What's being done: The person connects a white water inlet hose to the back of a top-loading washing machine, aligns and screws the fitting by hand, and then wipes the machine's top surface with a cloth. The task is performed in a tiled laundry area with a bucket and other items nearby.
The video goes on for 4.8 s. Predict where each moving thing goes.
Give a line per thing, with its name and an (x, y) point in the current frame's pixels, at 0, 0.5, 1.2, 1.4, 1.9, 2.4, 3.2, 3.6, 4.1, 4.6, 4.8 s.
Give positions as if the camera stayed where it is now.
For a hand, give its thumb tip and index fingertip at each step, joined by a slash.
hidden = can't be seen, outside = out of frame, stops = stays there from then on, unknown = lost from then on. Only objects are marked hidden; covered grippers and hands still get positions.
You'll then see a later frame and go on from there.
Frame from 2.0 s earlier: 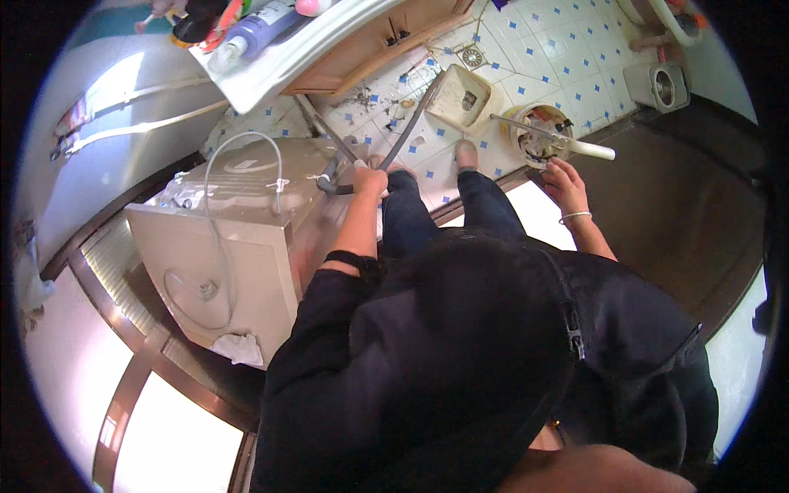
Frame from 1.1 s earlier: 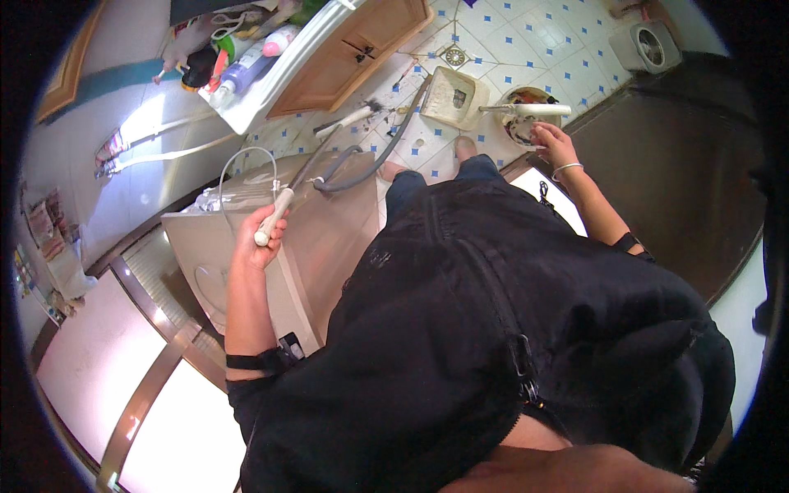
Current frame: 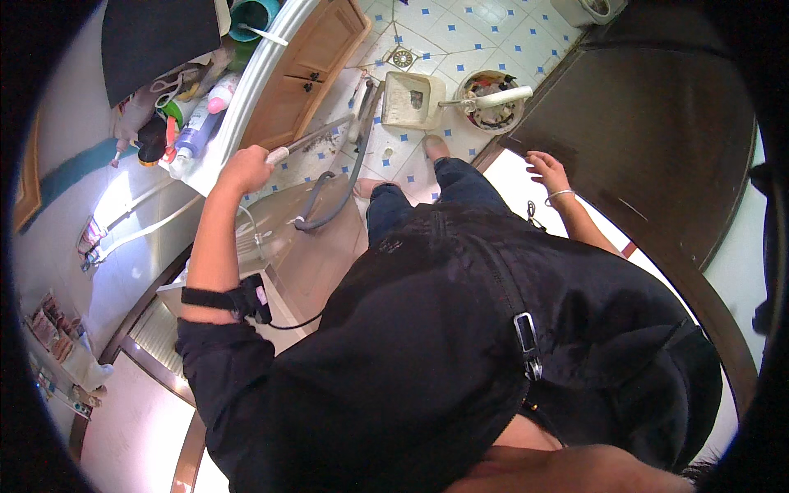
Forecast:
broom with white grip: (316, 134) (331, 93) (326, 142) (316, 142) (355, 94) (346, 93) (338, 92) stops
washing machine: (286, 261) (286, 261) (286, 261) (286, 261) (286, 261) (286, 261) (286, 261) (286, 261) (261, 316) (275, 297) (276, 289)
left hand: (270, 169)/(265, 165) (269, 125)/(268, 115) (282, 186)/(278, 178) (269, 188)/(267, 177) (298, 86)/(300, 82) (297, 96)/(303, 77) (361, 332)/(351, 325) (326, 385)/(325, 384) (314, 390)/(315, 390) (298, 393)/(295, 394) (272, 378)/(265, 378)
right hand: (531, 157)/(527, 154) (530, 161)/(526, 158) (529, 161)/(525, 159) (527, 159)/(524, 158) (537, 164)/(534, 162) (532, 161)/(529, 158) (395, 150)/(394, 145) (286, 208)/(298, 200) (274, 224)/(295, 220) (279, 230)/(292, 235) (258, 194)/(265, 195)

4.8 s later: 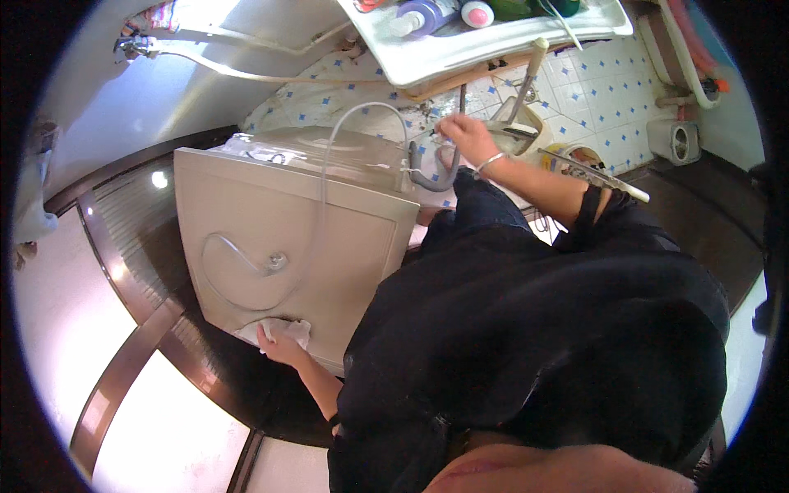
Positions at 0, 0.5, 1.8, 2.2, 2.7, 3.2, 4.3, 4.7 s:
white water inlet hose: (274, 80) (240, 72) (264, 124) (258, 104) (248, 93) (242, 137) (240, 119) (231, 139)
left hand: (272, 330)/(259, 326) (281, 235)/(244, 220) (272, 258)/(252, 241) (267, 258)/(252, 239) (206, 169)/(201, 157) (222, 133)/(223, 130) (223, 115)/(222, 117) (221, 146)/(218, 140)
right hand: (441, 124)/(437, 130) (248, 68)/(256, 59) (281, 127)/(282, 124) (263, 111)/(268, 107) (252, 100)/(259, 95) (249, 144)/(254, 140) (252, 123)/(251, 121) (228, 147)/(230, 145)

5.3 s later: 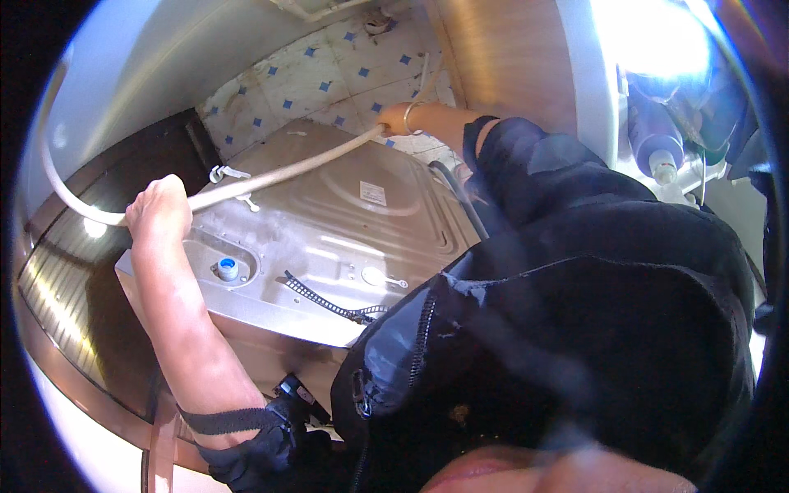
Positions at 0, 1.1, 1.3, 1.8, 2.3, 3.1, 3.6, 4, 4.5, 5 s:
white water inlet hose: (284, 174) (209, 180) (206, 181) (212, 182) (183, 215) (169, 477) outside (123, 140) (314, 83) (344, 62)
left hand: (171, 194)/(175, 195) (323, 125)/(300, 86) (328, 117)/(311, 99) (321, 138)/(312, 121) (322, 145)/(322, 122) (132, 233)/(135, 217) (132, 224)/(136, 211) (132, 225)/(137, 214) (132, 238)/(137, 226) (184, 174)/(160, 149)
right hand: (386, 137)/(384, 132) (251, 180)/(246, 164) (252, 186)/(244, 167) (361, 198)/(395, 159) outside unknown

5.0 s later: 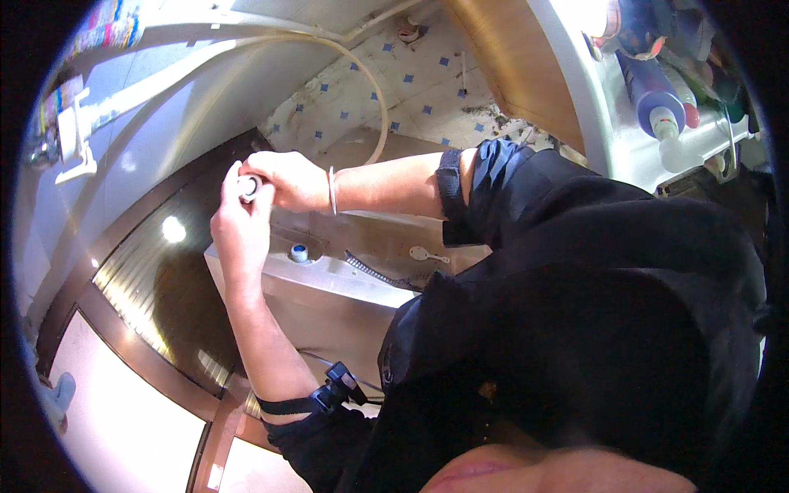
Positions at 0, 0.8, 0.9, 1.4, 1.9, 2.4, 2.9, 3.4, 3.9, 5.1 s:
white water inlet hose: (375, 84) (345, 81) (330, 83) (281, 178) (375, 94) (375, 101) (369, 97) (378, 96) (369, 108) (376, 117)
left hand: (261, 184)/(238, 167) (256, 177)/(251, 150) (262, 190)/(263, 161) (221, 272)/(224, 252) (226, 301)/(221, 284) (238, 320)/(231, 306) (239, 331)/(234, 314) (274, 237)/(277, 217) (291, 234)/(293, 217) (245, 252)/(249, 239)
right hand: (253, 203)/(244, 183) (290, 184)/(285, 176) (258, 168)/(255, 159) (286, 160)/(269, 159) (288, 170)/(284, 168) (295, 176)/(283, 177) (299, 178)/(281, 187) (298, 161)/(282, 162) (287, 226)/(276, 219) (313, 250)/(293, 240)

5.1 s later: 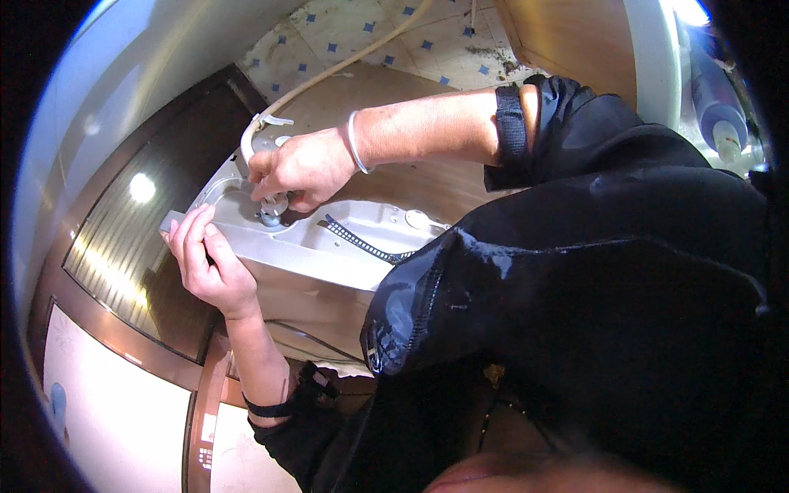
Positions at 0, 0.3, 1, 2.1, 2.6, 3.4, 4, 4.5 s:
white water inlet hose: (372, 48) (382, 42) (373, 43) (366, 51) (377, 51) (372, 49) (373, 51) (388, 40)
left hand: (203, 226)/(208, 208) (209, 223)/(214, 205) (241, 182)/(238, 163) (240, 162)/(238, 146) (239, 136)/(242, 146) (233, 149)/(245, 139) (240, 154)/(242, 152) (236, 150)/(241, 144)
right hand: (288, 212)/(263, 201) (280, 219)/(261, 206) (279, 245)/(250, 230) (267, 216)/(245, 219) (271, 204)/(242, 204) (268, 228)/(239, 221) (269, 215)/(245, 216) (263, 234)/(238, 209)

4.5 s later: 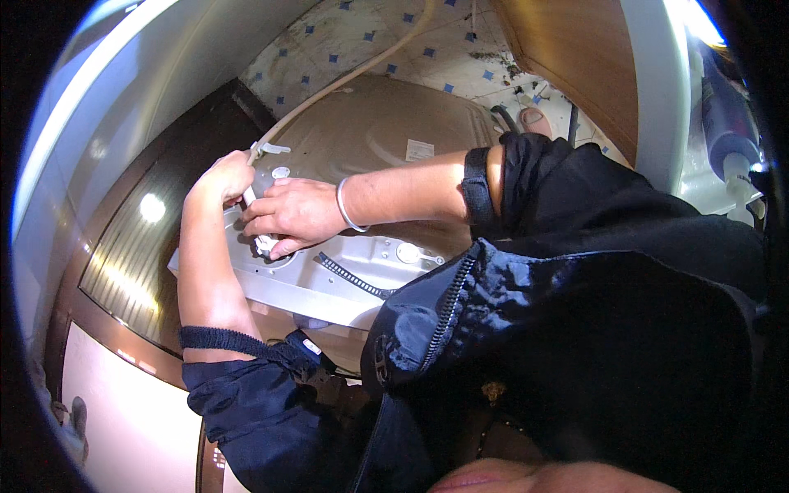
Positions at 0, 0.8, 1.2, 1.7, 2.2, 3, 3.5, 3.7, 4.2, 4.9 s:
white water inlet hose: (388, 53) (387, 43) (399, 99) (398, 108) (401, 108) (396, 95) (404, 108) stops
left hand: (243, 171)/(248, 164) (253, 180)/(248, 185) (245, 176)/(248, 183) (249, 183)/(243, 188) (283, 241)/(248, 239) (235, 228)/(242, 219) (262, 210)/(261, 196) (261, 218)/(259, 204) (267, 227)/(271, 215) (263, 252)/(261, 215)
right hand: (273, 259)/(247, 236) outside (347, 131)/(341, 117) (326, 176)/(323, 139) (318, 169)/(317, 125) (317, 139)/(318, 114) (313, 178)/(306, 113) (306, 217)/(281, 199) (299, 232)/(285, 220) (294, 216)/(261, 213)

